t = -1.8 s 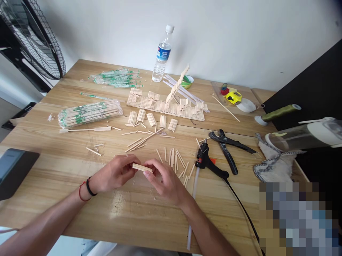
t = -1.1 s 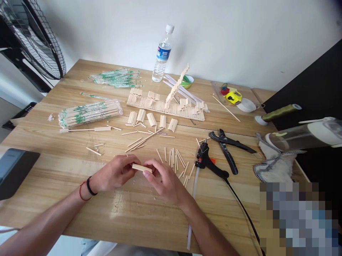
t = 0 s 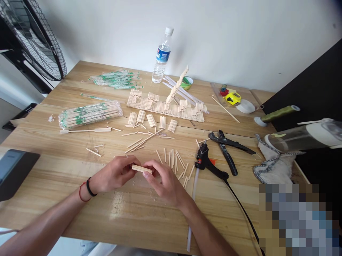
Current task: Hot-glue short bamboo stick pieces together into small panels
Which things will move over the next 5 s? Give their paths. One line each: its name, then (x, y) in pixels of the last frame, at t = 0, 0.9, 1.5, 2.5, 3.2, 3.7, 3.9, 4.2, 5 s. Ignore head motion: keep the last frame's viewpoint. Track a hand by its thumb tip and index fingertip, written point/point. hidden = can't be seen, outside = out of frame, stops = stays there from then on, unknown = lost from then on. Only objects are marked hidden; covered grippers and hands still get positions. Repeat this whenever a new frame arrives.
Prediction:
left hand: (133, 169)/(141, 170) (133, 169)/(141, 170) (133, 170)/(141, 170) (133, 170)/(141, 171) (132, 170)/(142, 170) (134, 169)/(142, 171) (135, 168)/(141, 171) (140, 169)/(140, 173) (138, 165)/(140, 168)
right hand: (143, 172)/(141, 169) (144, 172)/(141, 169) (144, 173)/(141, 169) (143, 172)/(141, 170) (143, 173)/(141, 170) (143, 172)/(141, 170) (145, 170)/(143, 170) (148, 169)/(145, 172) (150, 169)/(146, 166)

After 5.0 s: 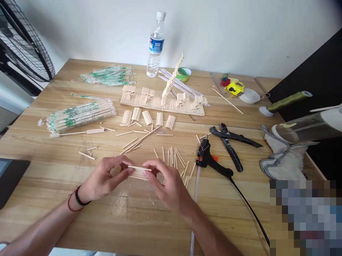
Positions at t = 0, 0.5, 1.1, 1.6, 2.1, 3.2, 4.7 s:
left hand: (132, 168)/(135, 170) (131, 168)/(133, 170) (130, 167)/(132, 170) (136, 181)/(140, 171) (133, 171)/(138, 174) (135, 174)/(135, 179) (133, 168)/(133, 175)
right hand: (146, 171)/(141, 169) (148, 169)/(146, 173) (147, 170)/(143, 170) (145, 171)/(142, 173) (142, 177)/(138, 173) (143, 176)/(148, 184) (148, 171)/(151, 181)

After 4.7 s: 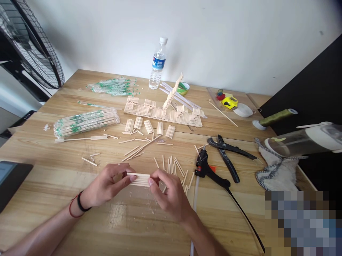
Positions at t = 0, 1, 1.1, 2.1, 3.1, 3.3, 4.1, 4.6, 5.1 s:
small bamboo stick panel: (139, 179) (138, 184) (137, 185) (174, 137) stops
black hot glue gun: (205, 167) (205, 167) (205, 167) (205, 167) (202, 165) (218, 161) (235, 200) (234, 214) (205, 201)
left hand: (135, 175)/(135, 183) (133, 176)/(136, 174) (133, 177)/(136, 171) (125, 164)/(127, 176) (123, 154)/(124, 156) (125, 152)/(125, 153) (127, 145)/(126, 138) (126, 152)/(125, 145) (158, 180)/(148, 180)
right hand: (149, 179)/(152, 189) (142, 195)/(142, 186) (138, 203)/(140, 188) (176, 139)/(175, 130) (209, 175)/(204, 165) (217, 170)/(214, 162) (224, 202)/(221, 204) (222, 216)/(215, 214) (183, 213)/(186, 191)

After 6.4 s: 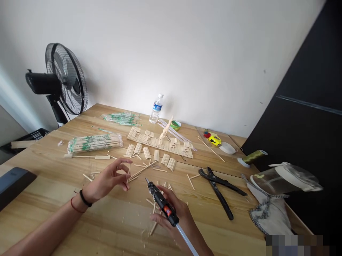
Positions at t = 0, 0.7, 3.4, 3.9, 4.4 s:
black hot glue gun: (162, 203) (155, 225) hidden hidden (183, 221)
short bamboo stick: (128, 176) (133, 176) (145, 194) (145, 195) (146, 197)
left hand: (132, 175)/(133, 163) (133, 187)/(136, 167) (143, 214)/(141, 201) (143, 216)/(142, 203) (144, 218)/(144, 203)
right hand: (151, 213)/(156, 187) (153, 227)/(150, 199) unknown

